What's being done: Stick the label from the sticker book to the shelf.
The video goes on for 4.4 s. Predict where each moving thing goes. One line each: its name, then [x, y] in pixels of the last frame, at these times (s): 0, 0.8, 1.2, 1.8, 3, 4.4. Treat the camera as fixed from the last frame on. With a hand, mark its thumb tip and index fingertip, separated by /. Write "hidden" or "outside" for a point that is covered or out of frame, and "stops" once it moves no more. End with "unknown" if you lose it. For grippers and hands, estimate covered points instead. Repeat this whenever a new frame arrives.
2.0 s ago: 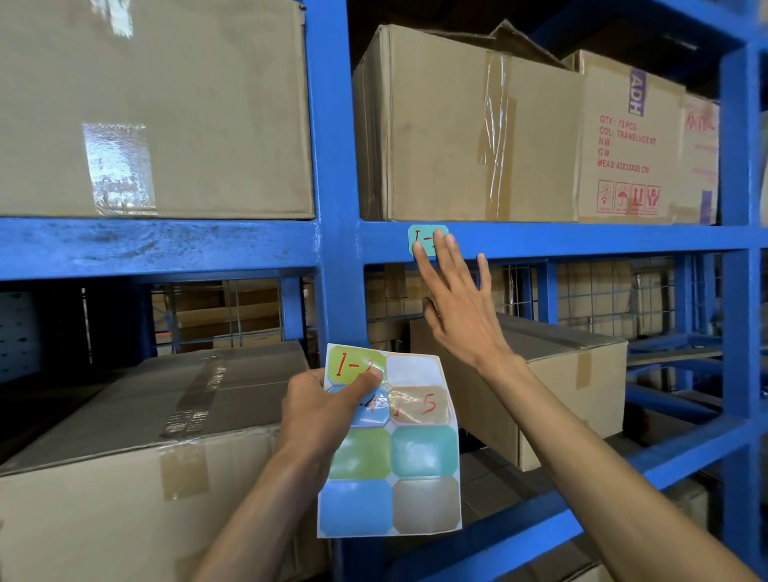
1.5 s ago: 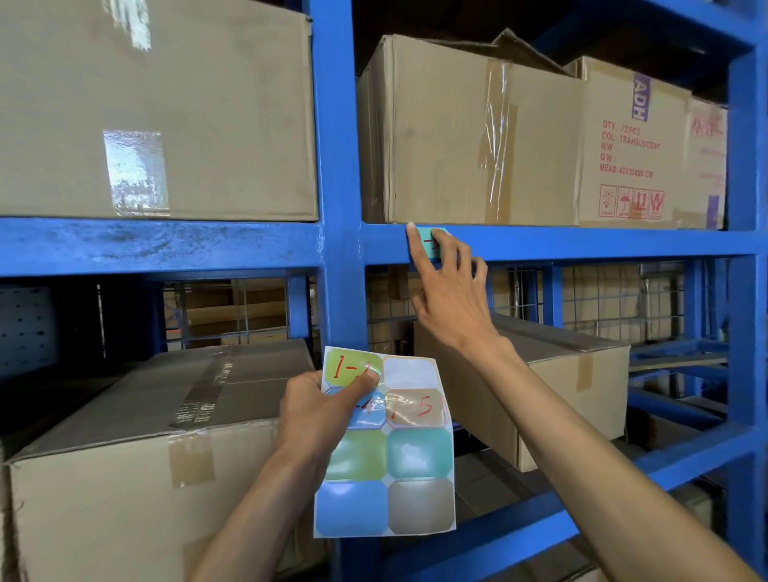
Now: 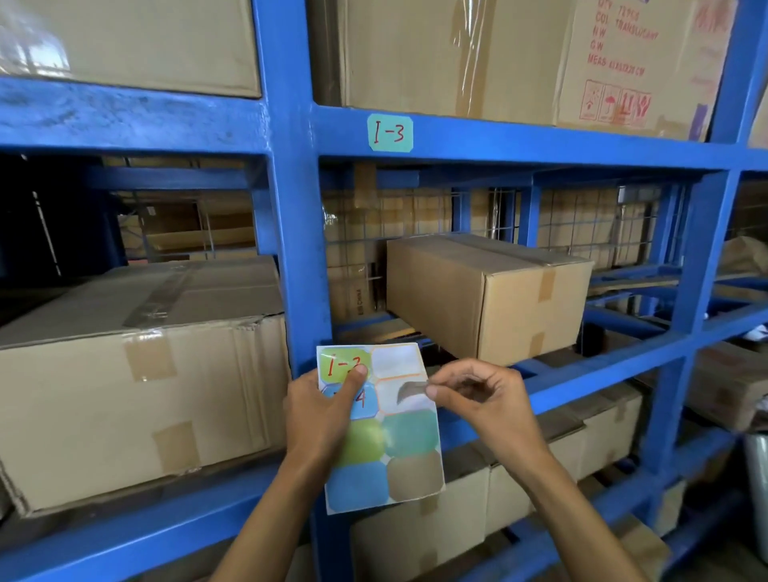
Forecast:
sheet of coloured stickers: [382, 428] [335, 532] [341, 525] [342, 522] [326, 530] outside
brown label marked 1-5: [415, 391] [401, 464] [402, 458] [401, 456] [399, 456] [314, 492]
green label marked 1-2: [346, 366] [308, 474] [315, 469] [315, 467] [300, 473] [65, 560]
blue label marked 1-4: [355, 401] [313, 513] [318, 509] [319, 505] [305, 512] outside
left hand: [362, 369]/[360, 381] [326, 473]/[320, 488] [330, 471]/[325, 484] [331, 467]/[326, 480] [316, 473]/[310, 483] [71, 566]/[103, 577]
right hand: [426, 393]/[432, 386] [403, 459]/[408, 454] [401, 453]/[405, 446] [397, 450]/[403, 445] [381, 468]/[414, 447] outside/[121, 565]

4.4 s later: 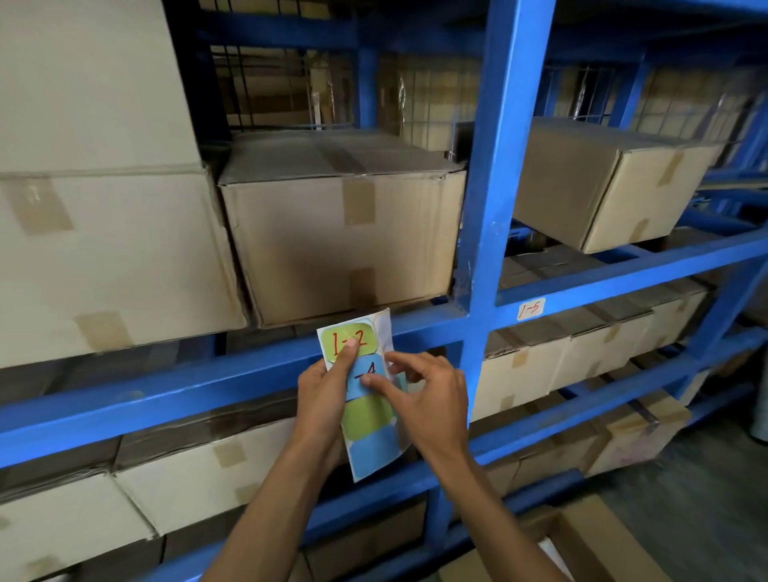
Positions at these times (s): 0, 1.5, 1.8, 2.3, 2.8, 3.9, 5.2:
sheet of coloured stickers: [370, 397] [230, 356] [148, 272] [110, 201] [124, 202] [120, 218] [130, 255]
green label marked 1-2: [349, 341] [205, 243] [56, 28] outside outside stops
blue label marked 1-4: [362, 374] [202, 333] [101, 236] [56, 157] [75, 159] [70, 175] [82, 225]
left hand: [359, 343]/[373, 354] [195, 311]/[219, 321] [93, 211]/[128, 229] [42, 118]/[89, 147] [64, 126]/[107, 150] [56, 141]/[104, 164] [52, 188]/[116, 222]
right hand: [363, 374]/[384, 348] [220, 242]/[229, 230] [77, 31]/[97, 16] outside outside outside [106, 219]/[129, 190]

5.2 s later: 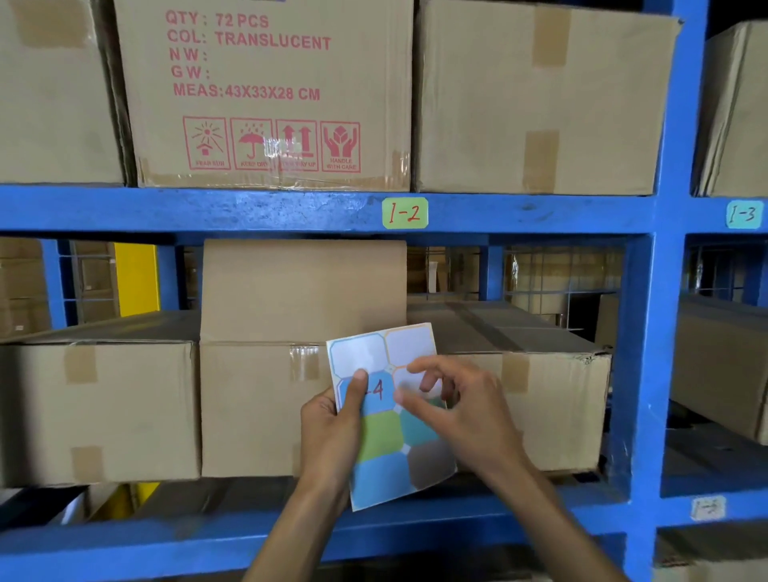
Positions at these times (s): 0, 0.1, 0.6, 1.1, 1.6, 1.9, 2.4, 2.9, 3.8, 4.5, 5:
sheet of coloured stickers: [395, 414] [404, 423] [466, 447] [417, 516] outside outside outside outside outside outside outside
blue label marked 1-4: [372, 391] [389, 395] [454, 432] [401, 493] [374, 520] [369, 558] [368, 544] [370, 543] [368, 541] [366, 541] [362, 540]
left hand: [367, 369]/[386, 390] [383, 376]/[404, 392] [433, 405]/[465, 418] [379, 459]/[405, 469] [281, 540]/[294, 566] [249, 580]/outside [260, 570]/outside [267, 571]/outside [265, 570]/outside [249, 570]/outside [246, 574]/outside
right hand: [397, 393]/[408, 374] [401, 411]/[414, 381] [463, 441]/[476, 422] [425, 510]/[432, 507] [382, 530]/[385, 516] [374, 555]/[379, 552] [370, 544]/[376, 538] [368, 539]/[375, 537] [374, 528]/[401, 536] [347, 552]/[390, 540] [347, 529]/[400, 536]

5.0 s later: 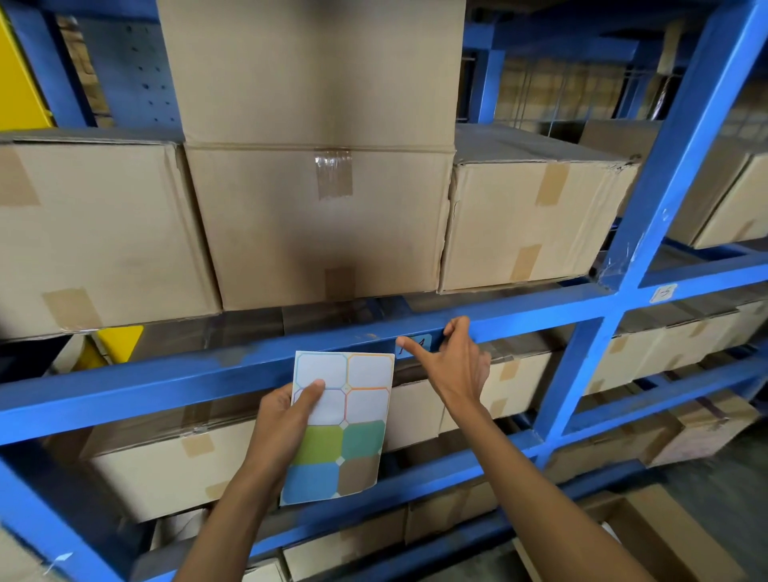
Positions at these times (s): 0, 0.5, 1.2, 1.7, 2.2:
sheet of coloured stickers: [342, 426] [385, 422] [721, 550] outside hidden
left hand: [320, 382]/[333, 393] [365, 379]/[376, 384] [693, 526]/[696, 505] outside unknown
right hand: [400, 337]/[447, 337] [440, 380]/[433, 383] outside outside unknown

